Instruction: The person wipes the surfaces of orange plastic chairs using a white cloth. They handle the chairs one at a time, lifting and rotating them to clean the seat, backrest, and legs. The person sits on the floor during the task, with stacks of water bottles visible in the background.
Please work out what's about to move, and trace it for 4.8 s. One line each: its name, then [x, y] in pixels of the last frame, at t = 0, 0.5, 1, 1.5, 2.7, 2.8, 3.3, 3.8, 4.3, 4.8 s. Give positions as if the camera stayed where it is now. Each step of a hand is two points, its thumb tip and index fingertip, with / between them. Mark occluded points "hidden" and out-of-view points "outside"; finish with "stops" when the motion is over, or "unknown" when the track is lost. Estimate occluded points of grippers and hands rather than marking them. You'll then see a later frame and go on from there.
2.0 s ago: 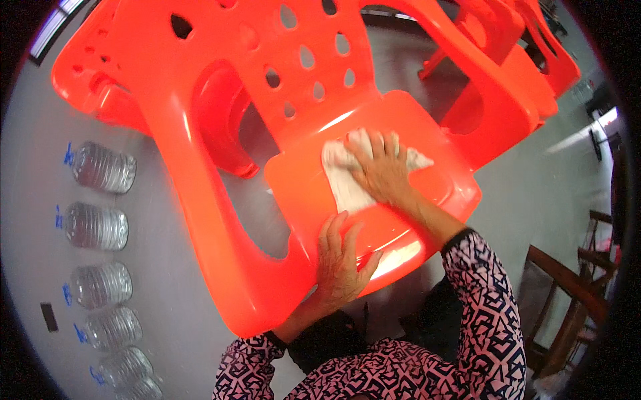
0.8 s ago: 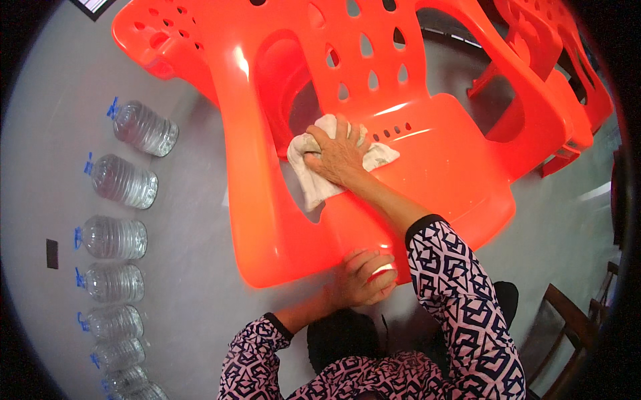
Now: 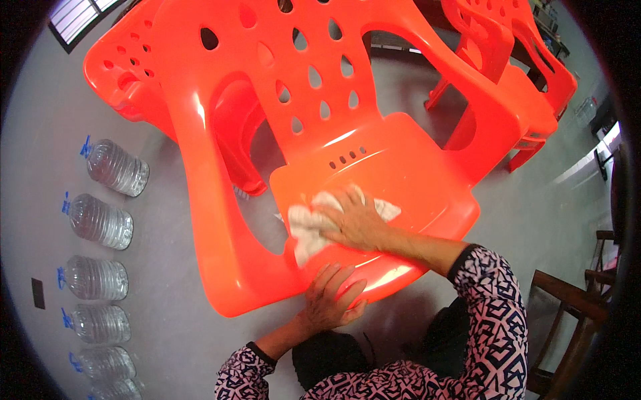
white cloth: [325, 220] [319, 212] [317, 230] [326, 246] [382, 217] [387, 203] [349, 251] [394, 194] [410, 240] [445, 217]
orange plastic armchair: [335, 163] [334, 167] [338, 167] [340, 168] [342, 186] [342, 186] [342, 186] [342, 186] [348, 173] [339, 164]
left hand: [363, 298]/[360, 283] [360, 294]/[362, 286] [363, 295]/[366, 291] [366, 301]/[368, 296] outside outside outside outside [387, 285]/[389, 254] [365, 291]/[369, 253]
right hand: [322, 235]/[316, 209] [318, 228]/[305, 207] [302, 247]/[286, 235] [308, 272]/[290, 250] [373, 217]/[367, 197] [375, 205]/[372, 182] [346, 256]/[328, 240] [385, 197]/[381, 174] [409, 244]/[425, 224] [449, 222]/[459, 219]

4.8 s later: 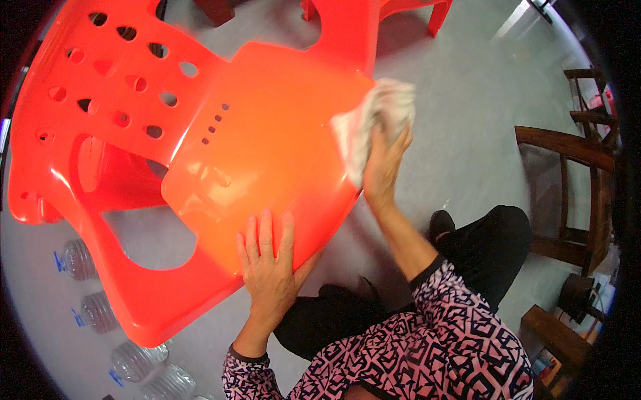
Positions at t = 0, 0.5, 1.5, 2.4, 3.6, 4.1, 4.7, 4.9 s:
white cloth: [373, 122] [382, 118] [353, 125] [368, 137] [308, 224] [365, 166] [338, 96] [303, 145]
orange plastic armchair: [220, 135] [213, 135] [203, 151] hidden [211, 138] [215, 139] [193, 141] [199, 127]
left hand: [314, 254]/[288, 217] [298, 264]/[271, 227] [275, 284]/[246, 249] unknown
right hand: [379, 127]/[395, 114] [382, 115]/[375, 104] [341, 117]/[346, 103] [346, 125]/[342, 124] [298, 251]/[297, 243] [358, 158]/[374, 142] [318, 93]/[338, 75] [277, 191]/[289, 157]

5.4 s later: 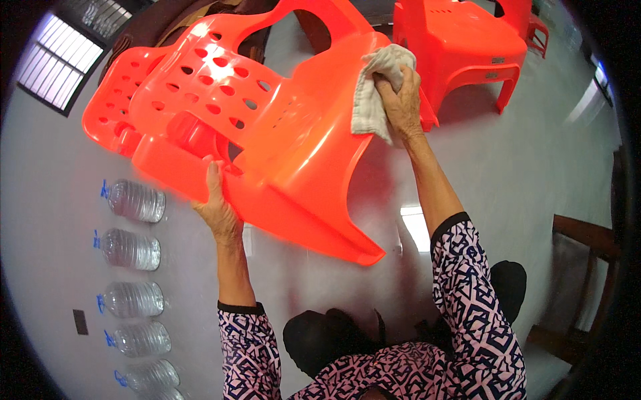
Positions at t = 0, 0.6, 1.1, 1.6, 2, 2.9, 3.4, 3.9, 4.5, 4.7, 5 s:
white cloth: [379, 90] [303, 173] [335, 240] [315, 225] [326, 232] [314, 178] [359, 242] [288, 205] [361, 258] [373, 249] [318, 174]
orange plastic armchair: [280, 125] [263, 117] [257, 148] [255, 153] [263, 152] [270, 137] [269, 143] [267, 130] [270, 139] [261, 128] [277, 111]
left hand: [211, 167]/[199, 157] [213, 158]/[209, 151] [212, 160]/[210, 151] [215, 158]/[215, 152] [213, 157]/[211, 149] [207, 158]/[205, 149] [203, 160]/[203, 152] [209, 155]/[208, 147] [211, 160]/[209, 151] [205, 162]/[201, 155] [229, 163]/[214, 156]
right hand: [368, 84]/[388, 66] [267, 209]/[259, 195] [337, 260]/[324, 251] [317, 248]/[305, 241] [322, 249]/[310, 242] [323, 200]/[317, 173] [358, 258]/[355, 253] [276, 227]/[271, 210] [354, 269]/[349, 255] [363, 243]/[380, 220] [307, 204]/[296, 179]

